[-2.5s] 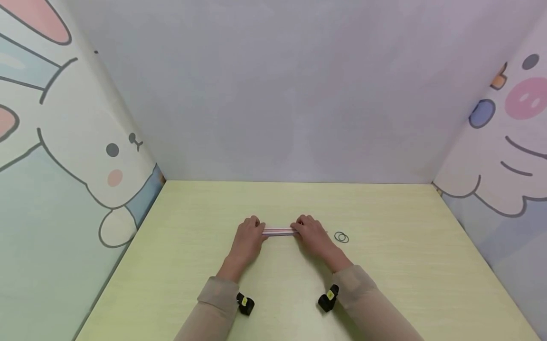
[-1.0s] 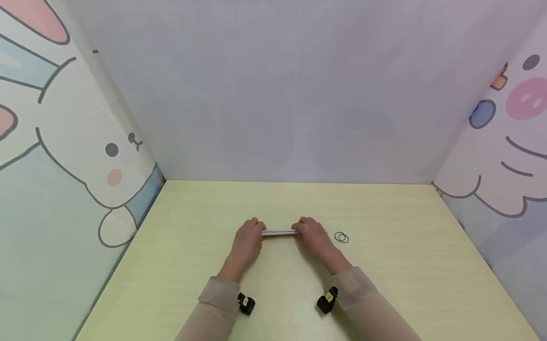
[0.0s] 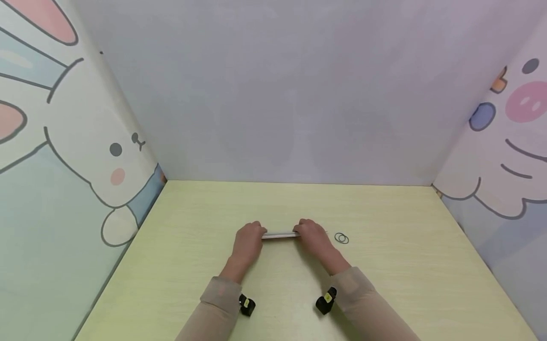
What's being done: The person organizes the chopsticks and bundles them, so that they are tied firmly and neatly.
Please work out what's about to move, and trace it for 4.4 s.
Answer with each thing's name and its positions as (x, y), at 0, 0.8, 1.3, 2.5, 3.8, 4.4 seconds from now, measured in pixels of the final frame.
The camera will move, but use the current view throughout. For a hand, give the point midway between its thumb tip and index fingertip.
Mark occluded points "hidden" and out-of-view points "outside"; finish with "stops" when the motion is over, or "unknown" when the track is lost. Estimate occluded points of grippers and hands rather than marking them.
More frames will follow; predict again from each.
bunch of pastel chopsticks: (285, 235) (284, 235) (283, 233) (279, 224) stops
left hand: (261, 237) (261, 237) (259, 236) (253, 221) (262, 221) (254, 218)
right hand: (297, 236) (295, 237) (295, 235) (310, 210) (316, 206) (321, 207)

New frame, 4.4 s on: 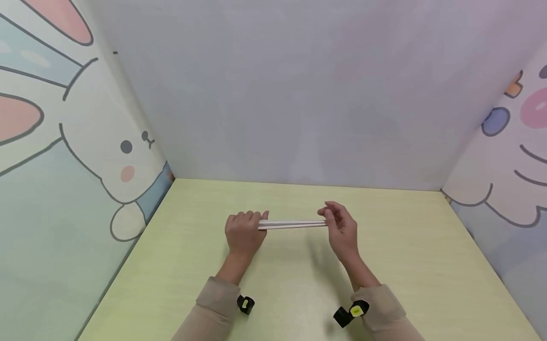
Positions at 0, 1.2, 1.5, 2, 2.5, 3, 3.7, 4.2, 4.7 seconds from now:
blue elastic band: (348, 240) (348, 240) (348, 240) (344, 231) (340, 223) (328, 221) (327, 219) (324, 222) (315, 221)
right hand: (327, 209) (338, 231) (342, 241) (348, 243) (344, 220) (333, 221) (326, 227) (314, 236) (299, 247)

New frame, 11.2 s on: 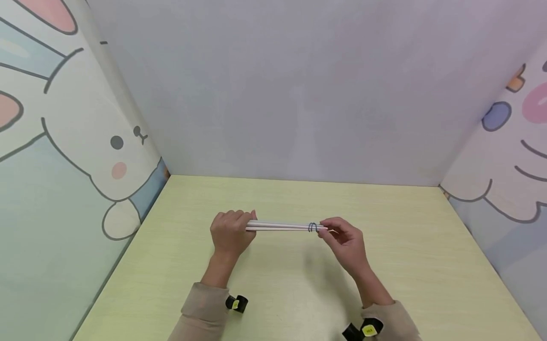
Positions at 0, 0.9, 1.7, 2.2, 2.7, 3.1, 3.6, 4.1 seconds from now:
bunch of pastel chopsticks: (274, 226) (281, 229) (285, 230) stops
blue elastic band: (313, 227) (313, 230) (310, 232) (310, 231) (309, 233) (307, 232) stops
left hand: (248, 219) (254, 220) (255, 221) (256, 221) (259, 222) stops
right hand: (322, 231) (316, 234) (313, 237) (312, 236) (308, 239) (309, 239) (306, 240) (305, 241)

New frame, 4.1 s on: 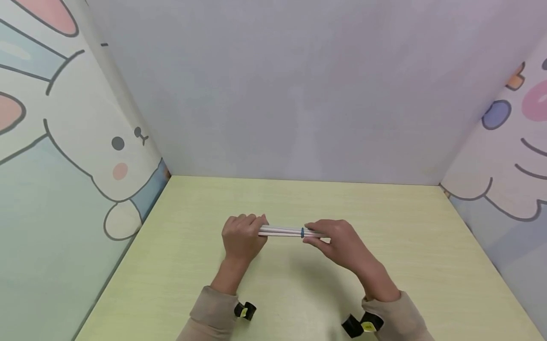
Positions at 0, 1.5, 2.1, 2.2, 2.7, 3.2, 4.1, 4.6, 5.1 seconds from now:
blue elastic band: (303, 232) (297, 234) (295, 235) (296, 236) (290, 233) (292, 234) (287, 236) (277, 230) (285, 225)
right hand: (305, 240) (294, 241) (291, 242) (288, 243) (295, 241) (287, 241) (283, 241) (307, 233) (316, 230)

